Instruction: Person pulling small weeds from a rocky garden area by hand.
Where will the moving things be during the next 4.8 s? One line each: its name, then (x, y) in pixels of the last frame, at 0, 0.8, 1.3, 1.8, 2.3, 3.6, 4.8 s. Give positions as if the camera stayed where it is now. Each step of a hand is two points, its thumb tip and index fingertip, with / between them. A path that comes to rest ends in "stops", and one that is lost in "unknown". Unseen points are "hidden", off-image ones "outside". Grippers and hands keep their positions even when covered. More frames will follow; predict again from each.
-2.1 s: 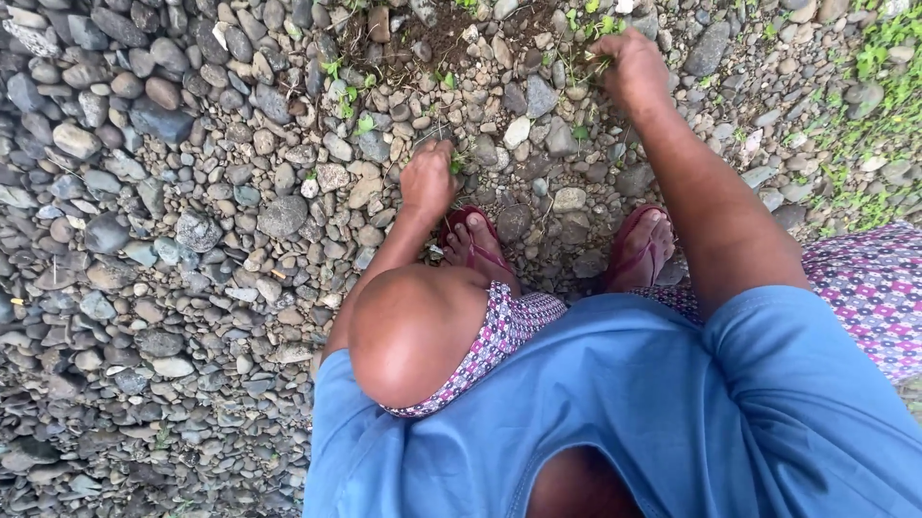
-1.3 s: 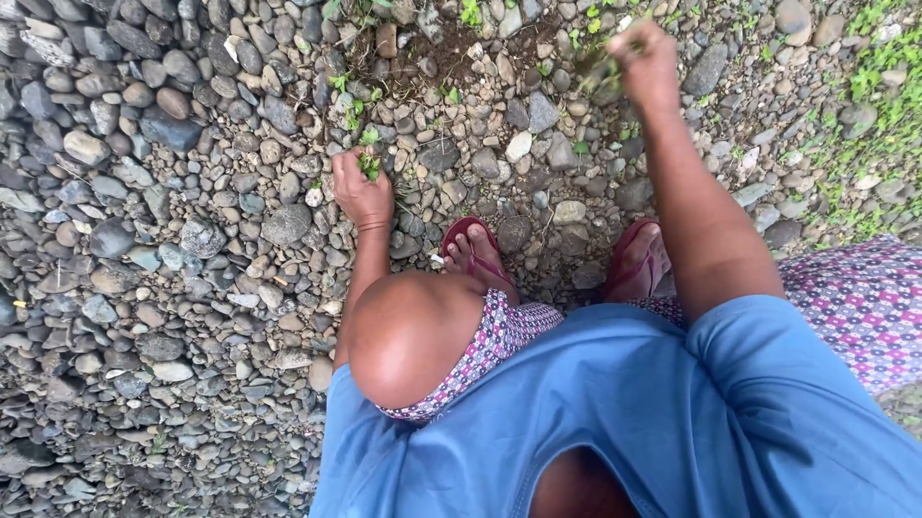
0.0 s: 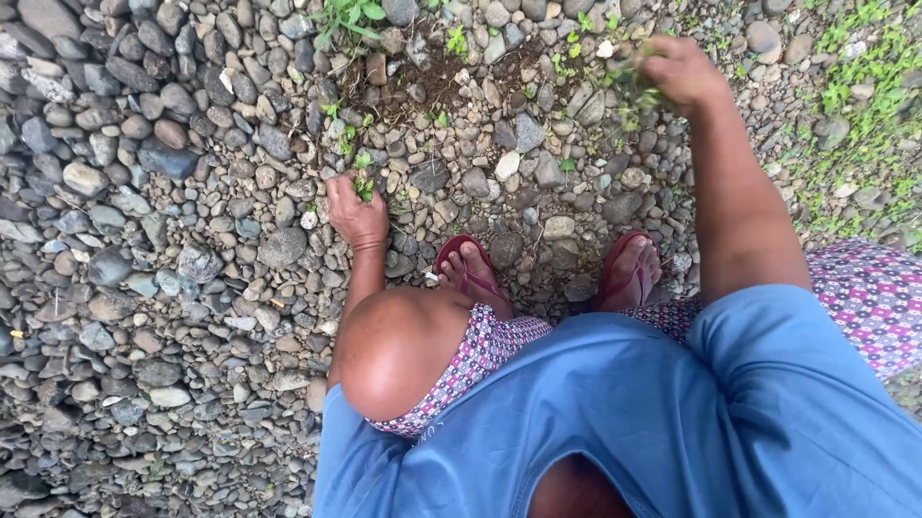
bunch of leafy green weeds: (363, 187) (361, 186) (363, 182) (360, 182) (527, 110) (461, 71) (372, 15)
tuft of thin weeds with roots: (632, 83) (621, 85) (647, 76) (620, 40) (624, 78) (605, 70) (587, 101)
left hand: (366, 180)/(354, 174) (366, 180)/(356, 175) (369, 180)/(357, 174) (366, 175)/(356, 170) (524, 84)/(521, 68) (435, 68)/(454, 64) (349, 12)/(336, 18)
right hand: (636, 63)/(632, 71) (631, 57)/(627, 72) (650, 42)/(644, 44) (636, 61)/(617, 49) (613, 71)/(610, 69) (597, 63)/(601, 58) (593, 96)/(587, 74)

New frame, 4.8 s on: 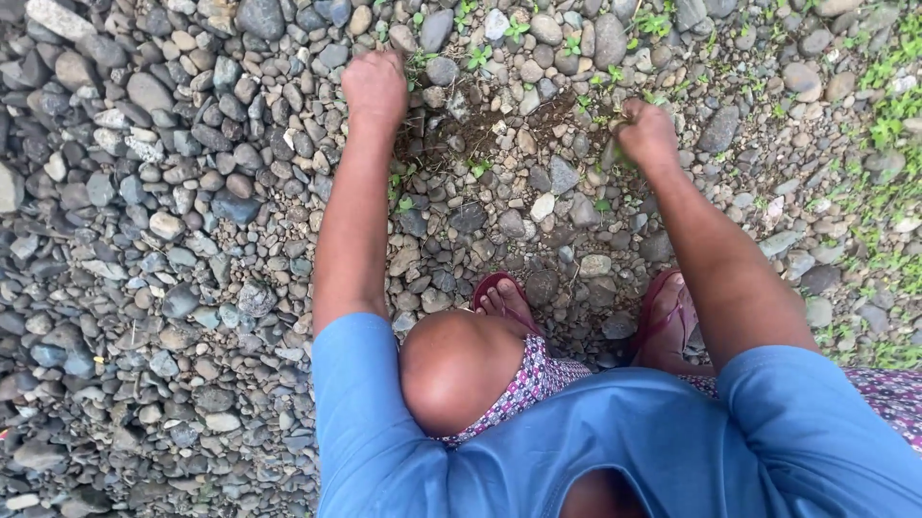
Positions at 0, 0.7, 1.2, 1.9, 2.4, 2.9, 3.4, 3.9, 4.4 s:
bunch of leafy green weeds: (413, 72) (326, 194) (409, 149) (420, 100) (344, 41) (395, 68) (453, 190) (431, 98) (434, 57)
tuft of thin weeds with roots: (618, 141) (645, 168) (633, 184) (624, 196) (639, 188) (642, 189) (636, 182) stops
left hand: (393, 71)/(381, 76) (329, 196)/(317, 193) (402, 159)/(393, 159) (383, 110)/(393, 106) (358, 72)/(335, 55) (399, 94)/(385, 51) (437, 212)/(446, 194) (392, 106)/(406, 103) (403, 67)/(415, 50)
right hand: (624, 137)/(617, 116) (638, 142)/(642, 143) (626, 172)/(630, 169) (613, 188)/(632, 157) (625, 180)/(648, 151) (629, 182)/(651, 155) (621, 170)/(631, 169) (619, 180)/(641, 149) (625, 179)/(649, 149)

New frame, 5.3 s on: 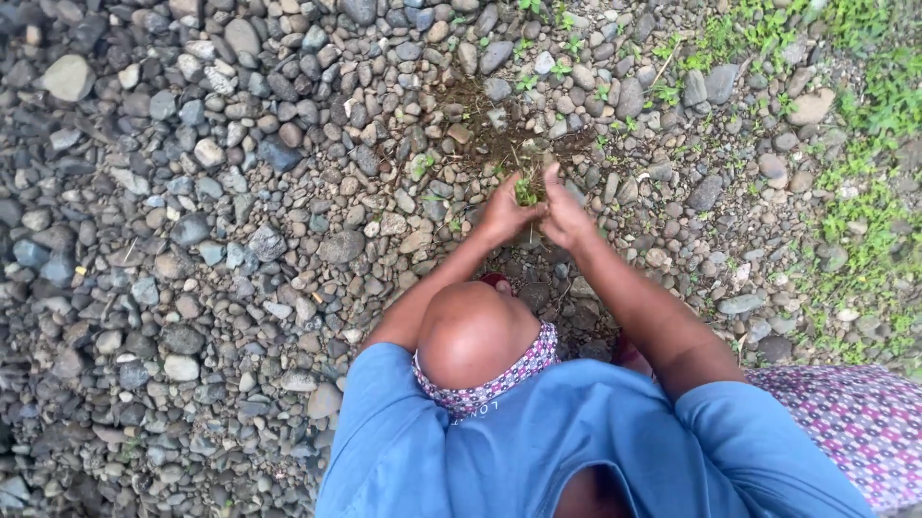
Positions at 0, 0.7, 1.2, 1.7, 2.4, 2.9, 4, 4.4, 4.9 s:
bunch of leafy green weeds: (527, 190) (304, 415) (321, 501) hidden hidden hidden hidden hidden hidden
small clump of weeds with soil: hidden hidden hidden hidden hidden hidden (694, 82) (638, 140) (689, 105)
left hand: (551, 211)/(525, 178) (318, 421)/(299, 417) (334, 514)/outside outside (404, 189)/(346, 137) (416, 186)/(351, 136) (384, 145)/(345, 137) (474, 105)/(471, 89) (601, 91)/(606, 96)
right hand: (561, 164)/(541, 167) (582, 169)/(575, 157) (639, 146)/(645, 137) (638, 164)/(634, 152) (637, 165)/(637, 148) (610, 112)/(601, 108) (684, 81)/(685, 81) (629, 138)/(637, 135) (681, 109)/(686, 110)

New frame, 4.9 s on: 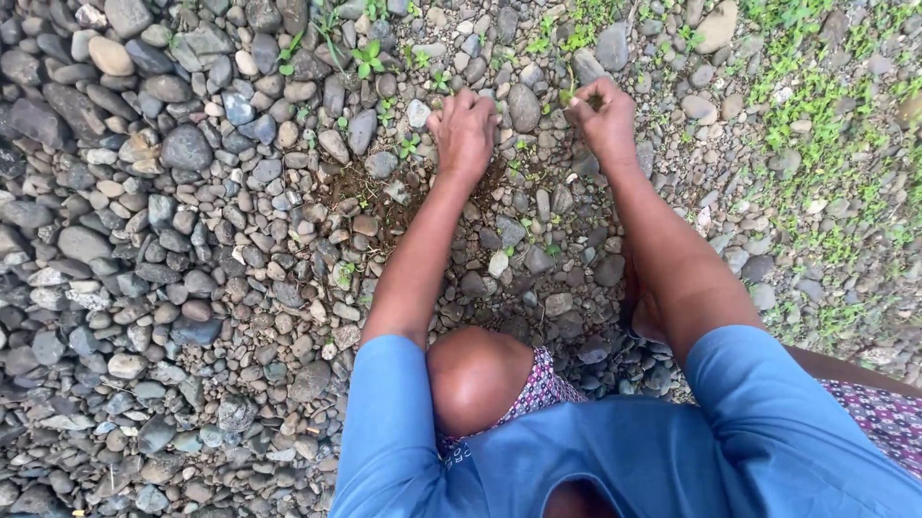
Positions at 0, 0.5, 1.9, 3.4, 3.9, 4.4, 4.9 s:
small bunch of green weed sprigs: hidden (408, 139) hidden (315, 189) (350, 208) (496, 136) (533, 55)
small clump of weeds with soil: (579, 101) (549, 110) hidden hidden hidden hidden hidden
left hand: (480, 122)/(489, 127) (402, 153)/(402, 137) (371, 133)/(384, 100) (219, 164)/(306, 146) (280, 151)/(316, 174) (459, 70)/(472, 99) (547, 65)/(537, 52)
right hand: (573, 104)/(578, 109) (554, 114)/(550, 123) (435, 83)/(435, 79) unknown

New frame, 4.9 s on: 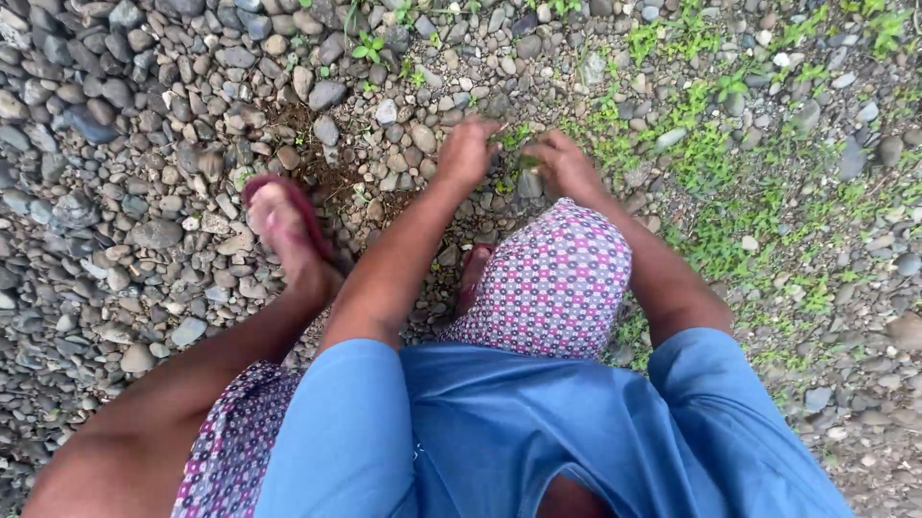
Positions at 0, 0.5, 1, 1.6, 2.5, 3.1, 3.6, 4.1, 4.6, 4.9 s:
small bunch of green weed sprigs: (497, 140) (491, 126) (514, 142) (501, 138) (480, 131) (494, 128) (504, 126) (489, 123) (474, 120) (474, 121)
left hand: (500, 155)/(502, 140) (498, 134)/(497, 130) (494, 171)/(508, 146) (521, 174)/(546, 153) (490, 151)/(490, 148) (523, 145)/(532, 132) (496, 144)/(506, 117) (526, 155)/(551, 145) (486, 132)/(490, 122) (488, 132)/(489, 131)
right hand: (554, 153)/(547, 155) (552, 161)/(549, 157) (536, 162)/(536, 164) (624, 156)/(628, 132) (602, 158)/(604, 160) (581, 151)/(583, 152) (574, 138)/(567, 139) (623, 123)/(628, 111) (623, 100)/(625, 112) (569, 155)/(574, 136)

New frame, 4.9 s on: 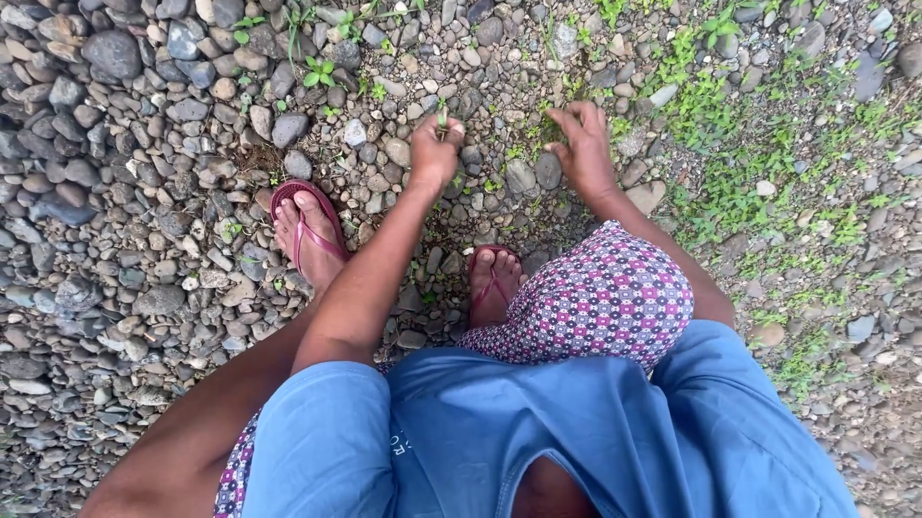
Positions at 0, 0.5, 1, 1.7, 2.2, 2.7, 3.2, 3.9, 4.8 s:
small bunch of green weed sprigs: (442, 124) (443, 133) (333, 106) (312, 74) (231, 31) (296, 27) (321, 26) outside outside
small clump of weeds with soil: (625, 92) (642, 111) (630, 118) (463, 118) (370, 77) (366, 45) (328, 16) (325, 1) outside
left hand: (459, 132)/(461, 131) (458, 141)/(460, 131) (329, 135)/(337, 135) (306, 76)/(315, 66) (243, 54)/(229, 39) (291, 29)/(294, 23) (299, 44)/(301, 20) outside outside
right hand: (550, 138)/(551, 117) (626, 105)/(626, 110) (624, 106)/(619, 110) (456, 126)/(444, 112) (365, 98)/(363, 81) (358, 44)/(369, 41) (342, 30)/(331, 15) (333, 33)/(321, 19) outside

